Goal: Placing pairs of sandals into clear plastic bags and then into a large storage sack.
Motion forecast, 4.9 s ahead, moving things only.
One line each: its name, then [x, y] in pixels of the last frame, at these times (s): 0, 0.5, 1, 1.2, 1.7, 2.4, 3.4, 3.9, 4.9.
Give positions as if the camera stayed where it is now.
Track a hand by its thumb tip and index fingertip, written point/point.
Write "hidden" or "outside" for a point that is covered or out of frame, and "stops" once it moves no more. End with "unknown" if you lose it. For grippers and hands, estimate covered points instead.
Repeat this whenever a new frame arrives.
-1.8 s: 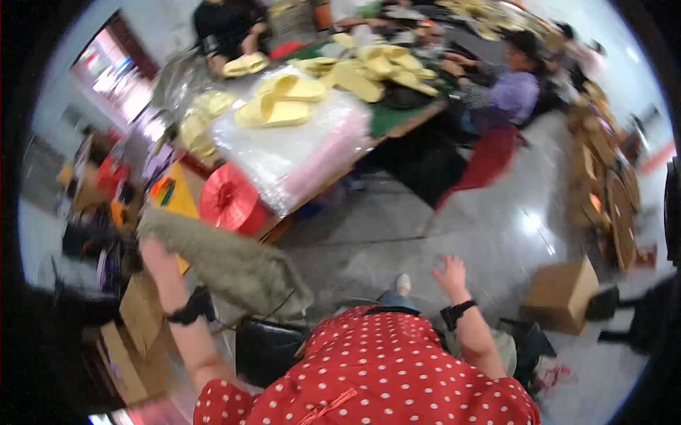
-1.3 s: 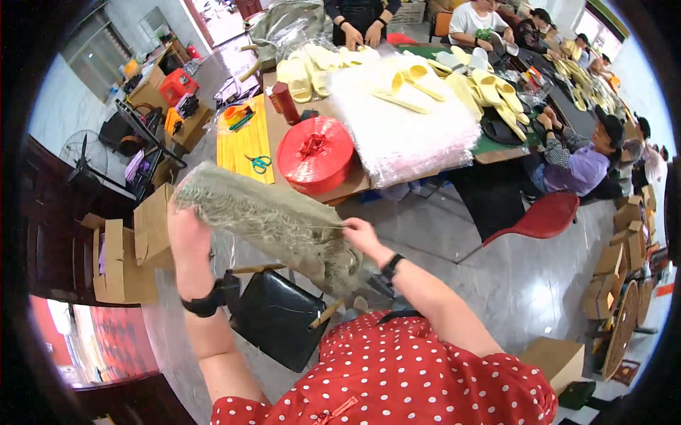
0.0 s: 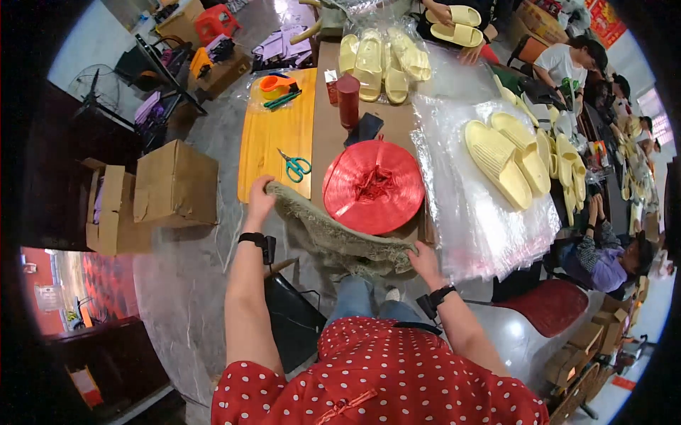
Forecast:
green woven sack with frayed edge: [338, 239] [341, 239] [340, 241] [305, 223] [329, 234] [314, 205] [321, 242] [316, 272] [327, 322]
left hand: [271, 195]/[269, 178] [291, 208]/[279, 199] [337, 251]/[328, 222] [338, 248]/[329, 220] [336, 197]/[342, 186] [293, 170]/[300, 161] [307, 263]/[313, 261] [259, 302]/[260, 287] [289, 341]/[311, 327]
right hand: [405, 250]/[410, 244] [415, 245]/[417, 242] [393, 242]/[409, 217] [347, 225]/[361, 189] [337, 219]/[359, 177] [334, 237]/[349, 199] [390, 300]/[390, 297] [356, 310]/[351, 298] [342, 388]/[341, 380]

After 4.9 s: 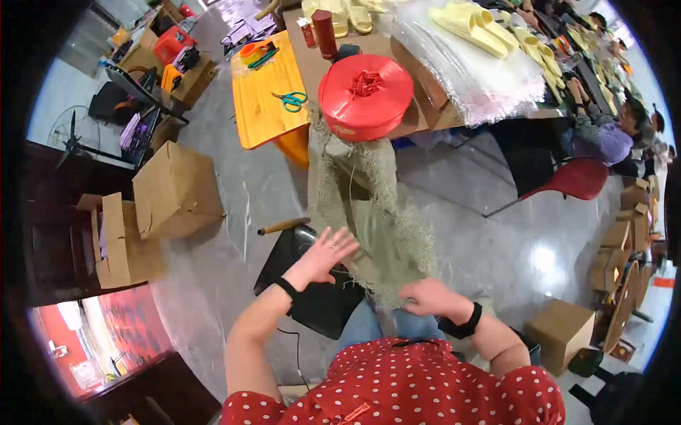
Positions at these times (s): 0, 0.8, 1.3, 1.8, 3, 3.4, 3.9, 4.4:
green woven sack with frayed edge: [367, 218] [328, 208] [319, 218] [320, 213] [336, 212] [395, 150] stops
left hand: [330, 276]/[350, 247] [241, 218]/[247, 202] [249, 247]/[251, 242] [263, 247]/[266, 240] [314, 272]/[306, 265] [347, 275]/[336, 262] [520, 225]/[522, 197] [503, 99]/[497, 71]
right hand: [408, 305]/[403, 296] [390, 293]/[378, 279] [375, 317]/[363, 301] [385, 312]/[381, 303] [398, 267]/[402, 258] [411, 278]/[409, 272] [509, 239]/[508, 232] [518, 188]/[515, 181]

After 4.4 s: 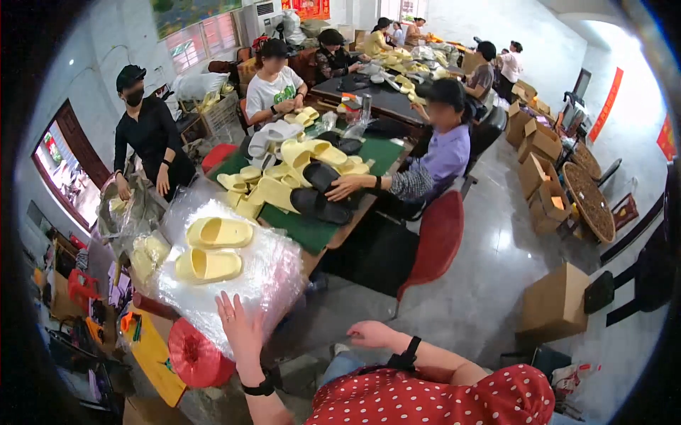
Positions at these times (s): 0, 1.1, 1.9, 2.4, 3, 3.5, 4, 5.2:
pair of yellow sandals: [214, 249] [209, 257] [217, 239] [231, 269] [322, 241] [326, 243] [324, 252] [237, 265]
left hand: [260, 316]/[237, 298] [256, 313]/[232, 299] [262, 299]/[237, 287] [257, 304]/[234, 291] [262, 302]/[235, 281] [249, 292]/[239, 278] [249, 295]/[244, 286] [256, 297]/[258, 277]
right hand: [353, 342]/[350, 334] [220, 270]/[222, 249] [209, 237]/[216, 232] [228, 271]/[232, 262] [322, 238]/[330, 237] [333, 244]/[327, 234] [332, 250]/[321, 238] [237, 270]/[238, 264]

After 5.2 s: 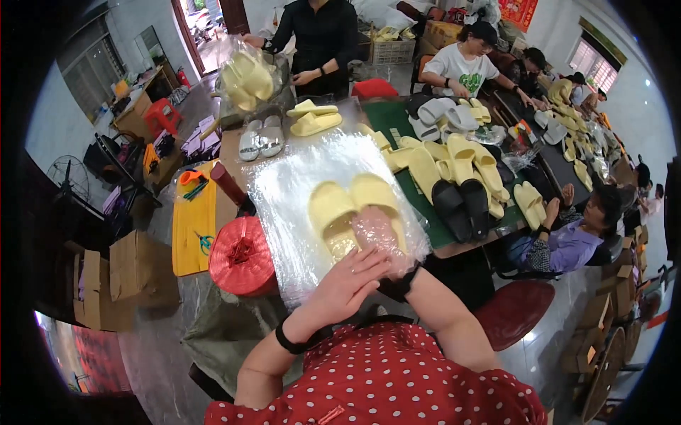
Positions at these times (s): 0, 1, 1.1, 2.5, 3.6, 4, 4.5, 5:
pair of yellow sandals: [358, 218] [344, 212] [344, 211] [355, 203] [213, 369] [253, 320] hidden hidden
clear plastic bag: [346, 223] [341, 223] [340, 224] [355, 218] [220, 372] [254, 322] hidden hidden
left hand: [375, 283]/[391, 266] [346, 270]/[340, 235] [340, 273]/[335, 240] [346, 234]/[340, 215] [228, 369]/[220, 368] [226, 330]/[215, 337] [345, 261]/[336, 235] [341, 265]/[332, 237]
right hand: [357, 225]/[361, 220] [369, 247]/[373, 221] [370, 247]/[374, 221] [380, 235]/[404, 207] [390, 219]/[390, 212] [424, 225]/[423, 220] [466, 230]/[471, 226] [447, 216]/[457, 211]

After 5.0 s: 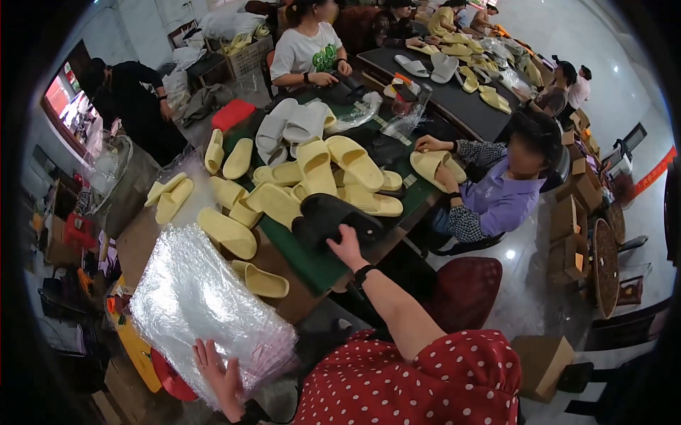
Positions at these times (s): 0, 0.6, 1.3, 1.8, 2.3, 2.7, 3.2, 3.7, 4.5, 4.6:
pair of black sandals: [335, 223] [308, 255] [306, 256] [245, 297] [252, 284] [361, 301] [295, 338] [292, 347] [269, 342] [272, 341]
left hand: [233, 363]/[211, 342] [234, 364]/[210, 344] [241, 358]/[214, 340] [248, 367]/[219, 339] [254, 364]/[227, 338] [229, 360]/[207, 335] [217, 350]/[217, 337] [200, 334]/[207, 327] [208, 349]/[207, 330] [211, 352]/[208, 332]
right hand: [329, 241]/[339, 228] [304, 263]/[309, 255] [312, 262]/[312, 254] [264, 311]/[255, 292] [247, 289]/[257, 283] [361, 298]/[361, 287] [310, 355]/[304, 339] [302, 372]/[292, 357] [264, 365]/[273, 357] [262, 367]/[270, 358]

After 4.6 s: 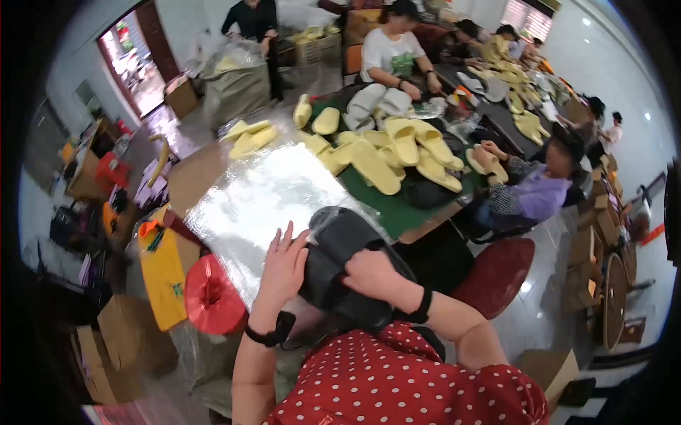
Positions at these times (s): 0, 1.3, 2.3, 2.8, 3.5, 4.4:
pair of black sandals: [349, 266] [294, 226] [294, 226] [299, 221] stops
clear plastic bag: [287, 228] [293, 236] [298, 240] [306, 236] [302, 238] [300, 237]
left hand: [303, 251]/[306, 232] [253, 276]/[246, 274] [274, 297]/[274, 296] [322, 256]/[318, 229] [279, 284]/[269, 290] [271, 301]/[274, 298]
right hand: [345, 281]/[354, 273] [387, 287]/[389, 293] [387, 253]/[378, 247] [392, 245]/[385, 235] [375, 233]/[376, 230] [374, 232]/[371, 233]

